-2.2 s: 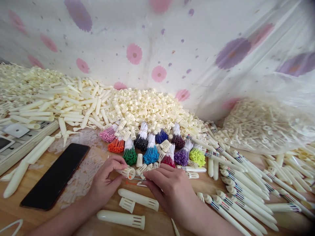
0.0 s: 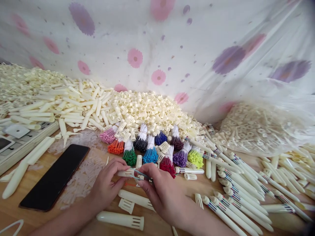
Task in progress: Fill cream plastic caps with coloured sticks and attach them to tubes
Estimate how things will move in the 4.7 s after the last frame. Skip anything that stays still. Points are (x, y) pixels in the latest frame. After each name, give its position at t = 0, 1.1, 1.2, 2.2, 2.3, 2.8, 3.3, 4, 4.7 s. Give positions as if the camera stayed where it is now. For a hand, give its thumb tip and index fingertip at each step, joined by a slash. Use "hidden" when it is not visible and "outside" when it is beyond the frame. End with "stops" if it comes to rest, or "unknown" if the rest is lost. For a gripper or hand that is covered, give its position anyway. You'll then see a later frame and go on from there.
cream slotted plastic tube: (128, 173) (109, 165) (108, 167) (118, 163) (122, 167) (125, 170) stops
green-tipped white stick: hidden hidden hidden (133, 152) (142, 147) (141, 154) (141, 154) (132, 161) (132, 163)
left hand: (124, 172)/(128, 173) (115, 158)/(116, 163) (114, 160)/(117, 164) (123, 164)/(124, 164) (126, 169)/(127, 165) (129, 175)/(129, 170) stops
right hand: (141, 181)/(138, 177) (130, 154)/(126, 155) (127, 153)/(124, 155) (148, 146)/(147, 140) (159, 138)/(162, 136) (147, 150)/(147, 148) (148, 148)/(149, 146) (135, 159)/(137, 160) (134, 162)/(135, 168)

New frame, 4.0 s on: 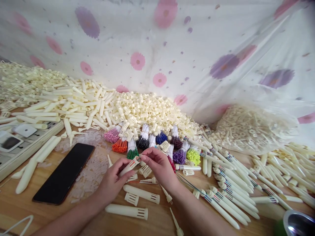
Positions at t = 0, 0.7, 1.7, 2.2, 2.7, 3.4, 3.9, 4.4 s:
cream slotted plastic tube: (129, 167) (129, 168) (131, 172) (131, 170) (131, 172) (133, 175) (129, 171) (126, 162)
left hand: (134, 169)/(134, 166) (133, 170)/(134, 166) (136, 174)/(136, 171) (135, 173)/(136, 169) (136, 175)/(136, 171) (136, 177)/(136, 175) (135, 172)/(134, 170) (131, 165)/(130, 164)
right hand: (141, 156)/(142, 157) (139, 159)/(141, 164) (144, 166)/(139, 170) (141, 163)/(142, 168) (143, 168)/(140, 170) (148, 183)/(142, 182) (141, 169)/(137, 170) (140, 144)/(138, 145)

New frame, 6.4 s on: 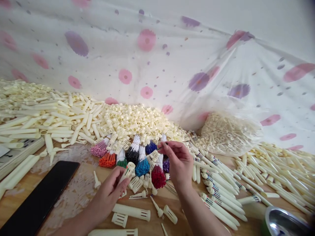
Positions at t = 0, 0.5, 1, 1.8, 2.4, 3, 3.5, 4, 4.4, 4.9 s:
cream slotted plastic tube: (125, 177) (128, 179) (128, 179) (125, 176) (125, 177) (124, 180) (126, 181) (127, 184) (129, 184) (128, 180)
black-tipped white stick: (154, 153) (147, 162) (144, 164) (137, 167) hidden hidden hidden hidden hidden hidden
left hand: (128, 178)/(128, 179) (131, 181)/(131, 182) (131, 181)/(132, 181) (128, 179)/(129, 176) (127, 180)/(128, 179) (128, 182)/(129, 180) (131, 182)/(132, 182) (132, 185)/(132, 184) (134, 186)/(133, 185) (132, 183)/(130, 185)
right hand: (165, 146)/(166, 144) (161, 154)/(164, 151) (153, 156)/(156, 155) (135, 167)/(137, 171) (137, 171)/(134, 173) (137, 172)/(138, 177) (138, 171)/(136, 177) (139, 177)/(137, 181) (141, 185)/(137, 184) (137, 180)/(137, 179)

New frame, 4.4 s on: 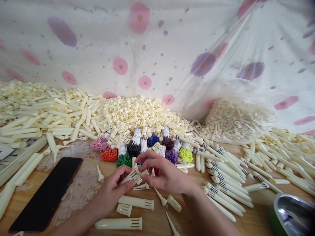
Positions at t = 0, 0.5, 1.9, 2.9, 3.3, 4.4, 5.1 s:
cream slotted plastic tube: (130, 177) (129, 174) (128, 169) (133, 175) (137, 174) (136, 176) (133, 175)
light-blue-tipped white stick: hidden hidden hidden hidden (160, 161) (145, 167) (142, 169)
left hand: (135, 179)/(135, 178) (133, 176)/(132, 178) (133, 173)/(131, 173) (142, 160)/(143, 166) (139, 177)/(140, 175) (137, 179)/(138, 179) (135, 179)/(137, 176)
right hand: (141, 178)/(138, 177) (137, 173)/(137, 173) (148, 165)/(141, 164) (144, 165)/(144, 167) (177, 151)/(180, 151) (147, 167)/(150, 171) (146, 170)/(146, 172)

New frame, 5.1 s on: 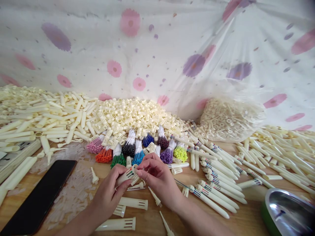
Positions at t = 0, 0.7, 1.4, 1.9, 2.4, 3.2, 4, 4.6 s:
cream slotted plastic tube: (127, 175) (130, 178) (131, 180) (130, 182) (133, 190) (130, 180) (122, 172) (120, 172)
left hand: (128, 179)/(130, 176) (132, 180)/(132, 182) (132, 183)/(133, 186) (131, 184)/(133, 182) (135, 193)/(136, 192) (134, 182)/(132, 184) (122, 171)/(127, 177) (120, 171)/(127, 174)
right hand: (136, 169)/(137, 171) (140, 171)/(142, 175) (140, 172)/(137, 174) (138, 172)/(142, 181) (146, 184)/(144, 188) (138, 179)/(141, 180) (149, 141)/(147, 143) (146, 144)/(146, 146)

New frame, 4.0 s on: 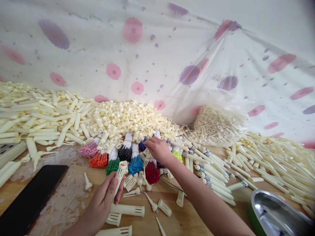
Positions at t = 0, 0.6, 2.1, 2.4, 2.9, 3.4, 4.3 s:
cream slotted plastic tube: (120, 178) (118, 177) (121, 192) (122, 191) (126, 181) (128, 186) (122, 198)
dark-blue-tipped white stick: hidden hidden (151, 189) (142, 192) (148, 160) (137, 177) (135, 175)
left hand: (120, 177)/(125, 182) (119, 177)/(124, 180) (122, 188)/(122, 187) (122, 186)/(122, 186) (125, 184)/(127, 186) (129, 188)/(128, 192) (128, 189)/(128, 194)
right hand: (147, 145)/(144, 147) (143, 148)/(143, 150) (166, 200)/(161, 194) (159, 208)/(154, 209) (163, 152)/(161, 151) (141, 180)/(135, 178) (140, 178)/(134, 180)

